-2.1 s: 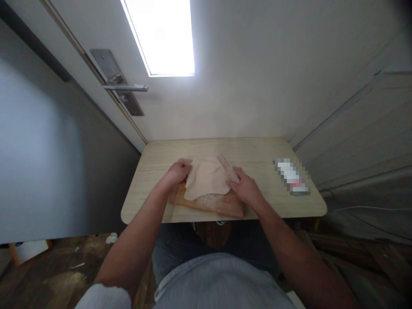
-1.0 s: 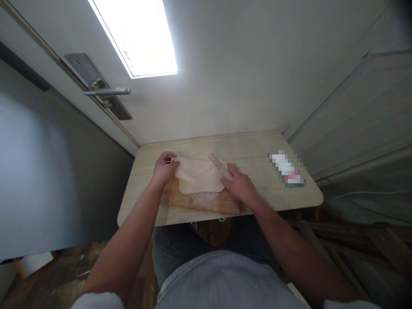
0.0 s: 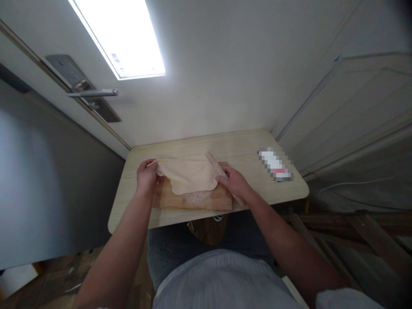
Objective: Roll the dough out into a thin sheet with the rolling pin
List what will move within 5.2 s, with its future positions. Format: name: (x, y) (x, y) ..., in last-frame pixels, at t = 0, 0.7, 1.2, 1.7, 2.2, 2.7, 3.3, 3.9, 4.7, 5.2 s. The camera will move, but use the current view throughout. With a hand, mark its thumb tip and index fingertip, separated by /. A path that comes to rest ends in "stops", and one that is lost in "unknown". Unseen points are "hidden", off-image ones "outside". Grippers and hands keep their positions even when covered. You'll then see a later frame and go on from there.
pale dough sheet: (189, 173) (191, 172) (192, 175) (186, 180) (191, 179) (191, 179) (187, 179) (191, 176) (198, 176) (195, 177)
wooden rolling pin: (223, 177) (224, 175) (223, 177) (221, 177) (215, 160) (217, 161) (220, 169) (220, 181) (201, 163) (200, 160)
left hand: (159, 162)/(156, 161) (164, 165)/(158, 158) (172, 182)/(161, 154) (162, 178)/(151, 164) (204, 147)/(204, 145) (211, 155)/(210, 152) (213, 169)/(210, 161) (206, 184)/(199, 170) (187, 150)/(185, 147) (187, 150)/(184, 145)
right hand: (218, 178)/(218, 175) (218, 176)/(220, 174) (218, 177)/(218, 174) (217, 179)/(216, 175) (219, 165)/(215, 158) (224, 156)/(226, 159) (229, 167)/(232, 162) (235, 185)/(232, 178) (213, 163)/(213, 161) (207, 151)/(209, 147)

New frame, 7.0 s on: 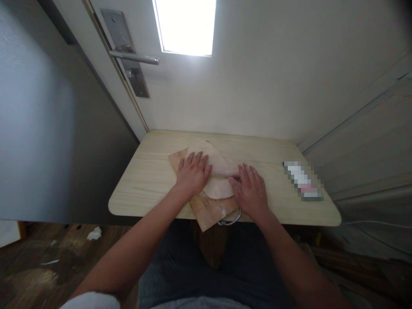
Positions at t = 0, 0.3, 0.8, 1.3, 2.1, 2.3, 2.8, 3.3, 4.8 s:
wooden rolling pin: (220, 173) (221, 178) (218, 164) (216, 153) (216, 156) (216, 157) (216, 157) (216, 160) (218, 172)
left hand: (211, 166)/(208, 156) (209, 175)/(207, 161) (209, 152)/(207, 142) (208, 136)/(206, 131) (211, 141)/(208, 135) (210, 143)/(207, 136) (212, 147)/(207, 136) (209, 150)/(207, 139) (211, 165)/(212, 161)
right hand: (232, 181)/(239, 167) (232, 191)/(240, 174) (226, 160)/(232, 151) (221, 142)/(223, 138) (221, 144)/(227, 141) (222, 147)/(227, 142) (222, 148)/(227, 145) (222, 153)/(227, 151) (220, 177)/(229, 165)

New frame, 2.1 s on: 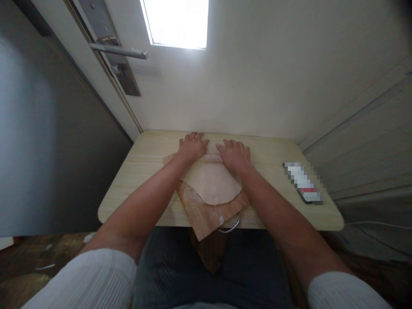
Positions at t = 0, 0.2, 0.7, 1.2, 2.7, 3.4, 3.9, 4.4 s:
wooden rolling pin: (214, 158) (213, 158) (214, 158) (214, 162) (215, 175) (213, 167) (213, 160) (213, 156)
left hand: (207, 142)/(205, 136) (207, 144)/(204, 136) (209, 148)/(203, 137) (206, 152)/(204, 140) (208, 168)/(209, 163) (209, 156)/(209, 146) (208, 144)/(207, 136) (207, 136)/(204, 133)
right hand: (219, 146)/(224, 141) (219, 148)/(225, 143) (219, 150)/(225, 146) (219, 155)/(225, 152) (217, 181)/(226, 167) (219, 164)/(224, 157) (217, 150)/(222, 145) unknown

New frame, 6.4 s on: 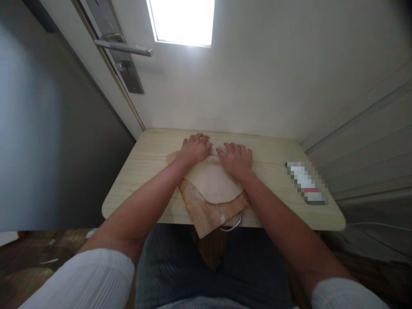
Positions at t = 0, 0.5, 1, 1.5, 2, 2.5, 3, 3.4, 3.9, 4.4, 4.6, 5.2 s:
pale dough sheet: (212, 173) (212, 173) (212, 173) (212, 173) (212, 173) (208, 172) (206, 172) (201, 171) (200, 174) (199, 174) (201, 175) (209, 174)
wooden rolling pin: (215, 158) (215, 161) (215, 167) (217, 178) (218, 181) (219, 179) (220, 177) (230, 166) (220, 172) (221, 171) (222, 169) (215, 162)
right hand: (220, 150)/(226, 145) (220, 154)/(225, 149) (219, 166)/(226, 156) (217, 193)/(225, 175) (218, 195)/(225, 178) (222, 183)/(224, 176) (231, 182)/(232, 177) (239, 176)/(241, 172) (227, 183)/(231, 182) (228, 182)/(231, 179) (230, 179)/(232, 177) (224, 170)/(226, 167)

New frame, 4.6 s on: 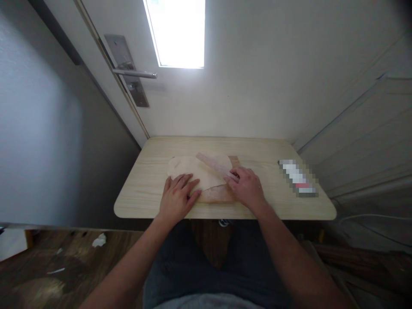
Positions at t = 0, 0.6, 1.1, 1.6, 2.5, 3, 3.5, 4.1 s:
wooden rolling pin: (220, 168) (213, 163) (209, 163) (208, 164) (214, 164) (213, 166) (211, 168) (210, 170)
left hand: (198, 191)/(199, 182) (191, 182)/(192, 176) (182, 178)/(184, 172) (182, 176)/(183, 167) (205, 147)/(204, 140) (203, 150)/(204, 144) (201, 154)/(202, 148) (199, 158)/(200, 151)
right hand: (227, 177)/(229, 175) (221, 169)/(223, 167) (219, 170)/(220, 164) (220, 169)/(222, 165) (227, 166)/(227, 166) (225, 168)/(227, 171) (223, 172)/(223, 171) (222, 180)/(219, 173)

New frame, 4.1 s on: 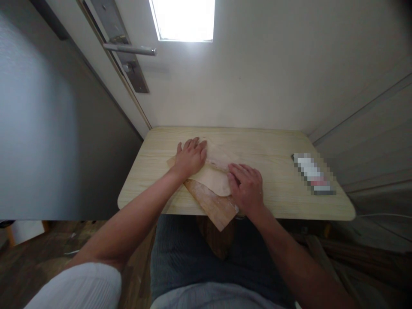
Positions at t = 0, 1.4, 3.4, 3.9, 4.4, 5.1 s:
wooden rolling pin: (217, 164) (212, 172) (220, 149) (219, 150) (217, 156) (209, 169)
left hand: (205, 151)/(206, 142) (199, 166)/(197, 152) (217, 140)/(217, 139) unknown
right hand: (230, 175)/(227, 168) (211, 194)/(216, 174) (222, 147)/(223, 140) (221, 148)/(222, 141) (216, 154)/(220, 146) (207, 178)/(214, 161)

